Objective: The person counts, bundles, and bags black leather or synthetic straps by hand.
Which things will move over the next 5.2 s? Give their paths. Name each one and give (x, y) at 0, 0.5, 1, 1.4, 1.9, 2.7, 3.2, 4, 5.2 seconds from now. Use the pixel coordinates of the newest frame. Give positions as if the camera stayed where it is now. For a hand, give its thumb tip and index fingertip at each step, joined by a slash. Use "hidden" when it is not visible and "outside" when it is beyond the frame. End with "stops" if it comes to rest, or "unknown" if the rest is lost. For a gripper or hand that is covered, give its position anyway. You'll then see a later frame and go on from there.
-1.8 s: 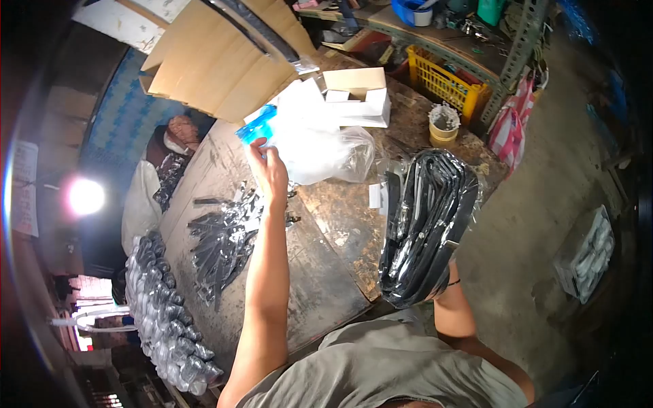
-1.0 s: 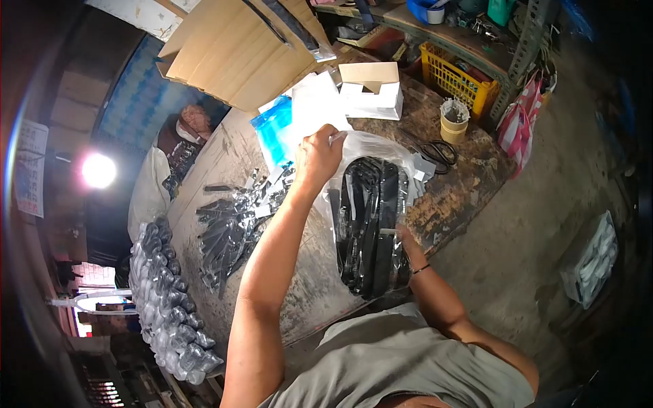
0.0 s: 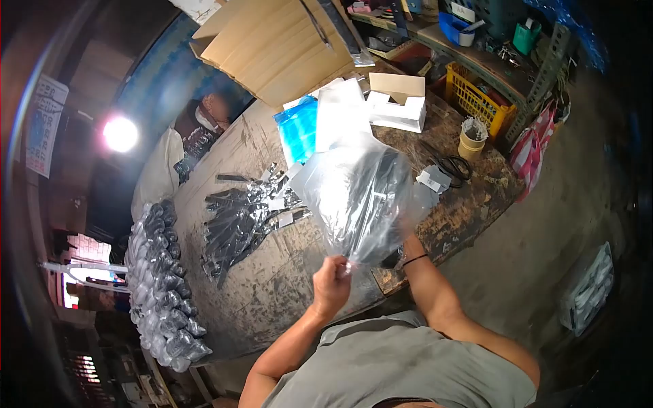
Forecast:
folded bundle of black straps: (371, 207) (360, 213) (333, 240) (268, 271) (272, 267) (290, 245) (238, 246) (227, 265) (285, 309)
clear plastic bag: (359, 202) (355, 219) (320, 249) (263, 253) (269, 253) (282, 232) (221, 220) (203, 224) (241, 301)
left hand: (350, 264)/(343, 261) (389, 296)/(388, 291) (310, 288)/(302, 280) (225, 213)/(228, 214) (232, 226)/(230, 219) (315, 256)/(301, 247) (248, 198)/(262, 192) (189, 256)/(179, 211) (292, 275)/(296, 260)
right hand: (385, 194)/(373, 191) (384, 276)/(381, 265) (319, 224)/(327, 218) (286, 260)/(283, 209) (270, 233)/(258, 219) (238, 227)/(236, 226) (165, 222)/(141, 202) (180, 220)/(193, 205) (301, 315)/(299, 254)

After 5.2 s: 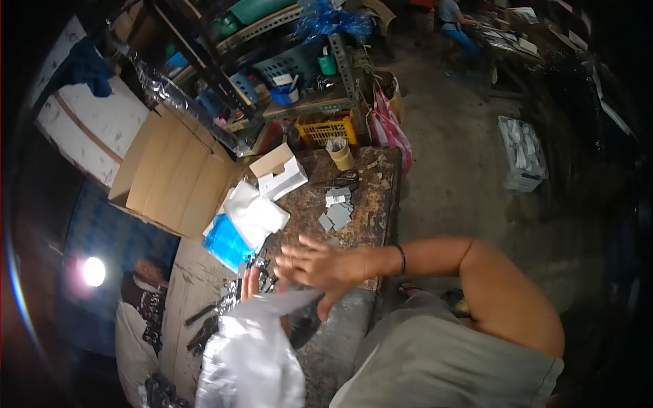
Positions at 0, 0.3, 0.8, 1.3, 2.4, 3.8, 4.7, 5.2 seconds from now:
folded bundle of black straps: (301, 321) (356, 283) (356, 287) (344, 287) (201, 296) (237, 323) (222, 312) (256, 331)
clear plastic bag: (263, 342) (367, 327) (374, 324) (362, 336) (170, 313) (192, 316) (203, 308) (245, 320)
left hand: (284, 289)/(278, 272) (316, 296)/(330, 282) (325, 344)/(321, 325) (288, 324)/(283, 316) (117, 305)/(150, 304) (168, 265)/(172, 251) (173, 294)/(188, 276) (229, 298)/(228, 296)
right hand: (316, 316)/(277, 269) (319, 319)/(295, 307) (340, 350)/(321, 340) (312, 347)/(300, 339) (236, 221)/(217, 173) (273, 216)/(275, 220) (173, 278)/(169, 269) (222, 278)/(208, 264)

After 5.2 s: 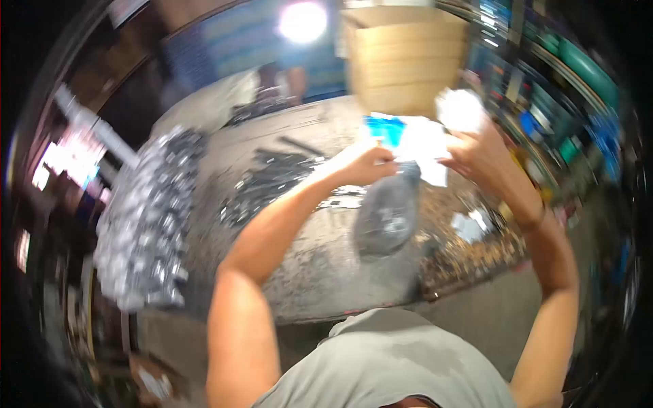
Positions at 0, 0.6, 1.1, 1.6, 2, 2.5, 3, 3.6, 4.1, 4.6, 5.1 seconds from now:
folded bundle of black straps: (387, 214) (436, 219) (368, 246) (370, 269) (371, 271) (382, 252) (470, 204) (478, 233) (366, 228) (272, 245) (261, 222)
clear plastic bag: (393, 199) (433, 215) (366, 241) (369, 266) (373, 268) (382, 249) (461, 200) (471, 230) (362, 225) (274, 244) (261, 220)
left hand: (399, 172)/(391, 170) (401, 148)/(407, 142) (361, 237)/(363, 236) (370, 255)/(370, 254) (371, 257)/(369, 257) (375, 246)/(378, 248) (456, 329)/(450, 328) (524, 274)/(516, 294) (361, 195)/(357, 191) (220, 225)/(251, 212) (233, 216)/(271, 215)
right hand: (441, 162)/(449, 143) (395, 158)/(390, 160) (383, 233)/(379, 232) (375, 249)/(372, 250) (376, 262)/(373, 257) (387, 250)/(388, 240) (507, 229)/(511, 188) (479, 254)/(463, 210) (389, 272)/(397, 215) (297, 249)/(301, 231) (260, 251)/(276, 225)

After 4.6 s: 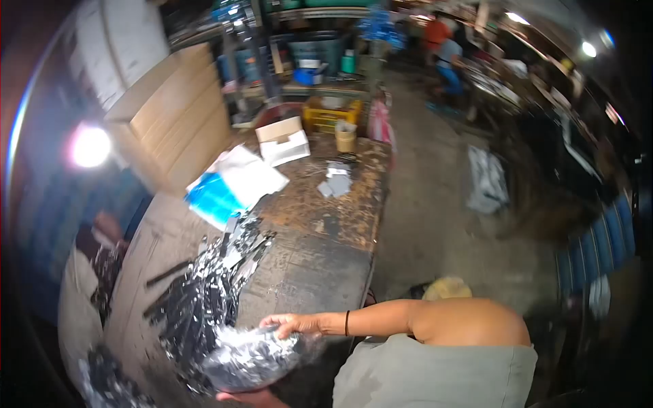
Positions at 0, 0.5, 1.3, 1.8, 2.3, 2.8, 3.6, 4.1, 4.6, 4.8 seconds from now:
folded bundle of black straps: (260, 359) (232, 357) (258, 390) (243, 386) (158, 405) outside outside outside hidden hidden
clear plastic bag: (260, 357) (230, 356) (255, 390) (239, 385) (156, 404) outside outside outside hidden hidden
left hand: (215, 398)/(213, 360) (210, 380)/(225, 344) (209, 384)/(238, 352) outside/(234, 407) outside outside outside outside outside/(164, 403) unknown
right hand: (277, 337)/(259, 325) (265, 373)/(246, 343) (240, 359)/(223, 347) (241, 361)/(233, 348) (146, 382)/(141, 370) outside (287, 321)/(287, 314) (263, 330)/(262, 322) unknown

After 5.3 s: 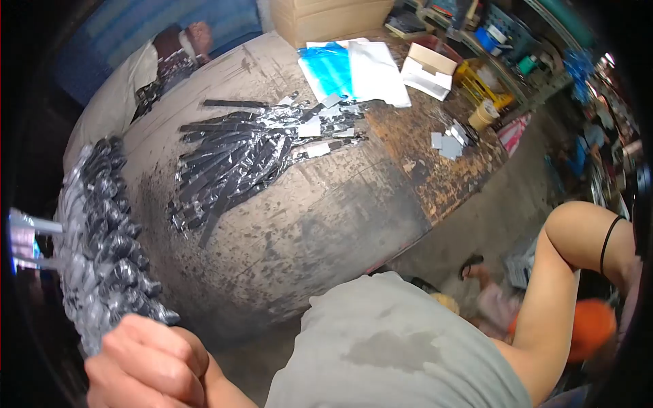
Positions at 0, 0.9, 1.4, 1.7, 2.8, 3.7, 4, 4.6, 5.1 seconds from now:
bunch of sleeved black straps: hidden hidden (278, 135) (272, 149) (280, 162) (272, 186) (275, 184) (274, 148) (198, 213)

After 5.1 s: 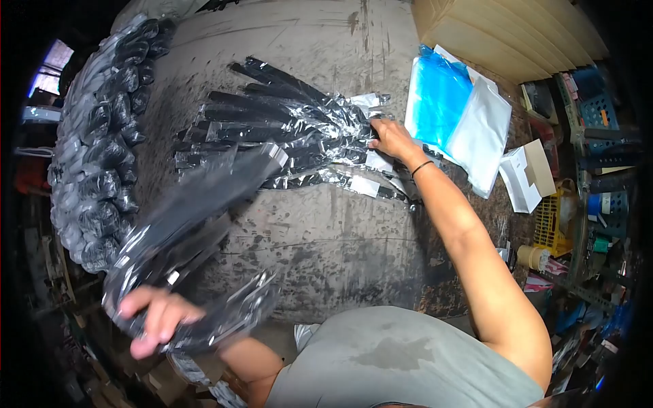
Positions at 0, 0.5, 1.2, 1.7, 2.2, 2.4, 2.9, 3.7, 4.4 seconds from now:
bunch of sleeved black straps: (168, 265) (217, 305) (215, 317) (259, 297) (210, 369) (159, 380) (113, 320) (161, 271) (278, 278)
left hand: (146, 355)/(119, 306) (192, 345)/(175, 291) (215, 366)/(197, 325) (266, 298)/(268, 251) (202, 378)/(187, 333) (147, 373)/(128, 322) (96, 340)/(81, 303) (155, 276)/(158, 242) (267, 296)/(291, 268)
right hand: (372, 142)/(373, 125) (357, 148)/(362, 139) (336, 143)/(341, 125) (169, 265)/(166, 205) (102, 355)/(93, 320) (106, 385)/(93, 362) (176, 362)/(150, 315) (229, 315)/(205, 272) (342, 302)/(328, 280)

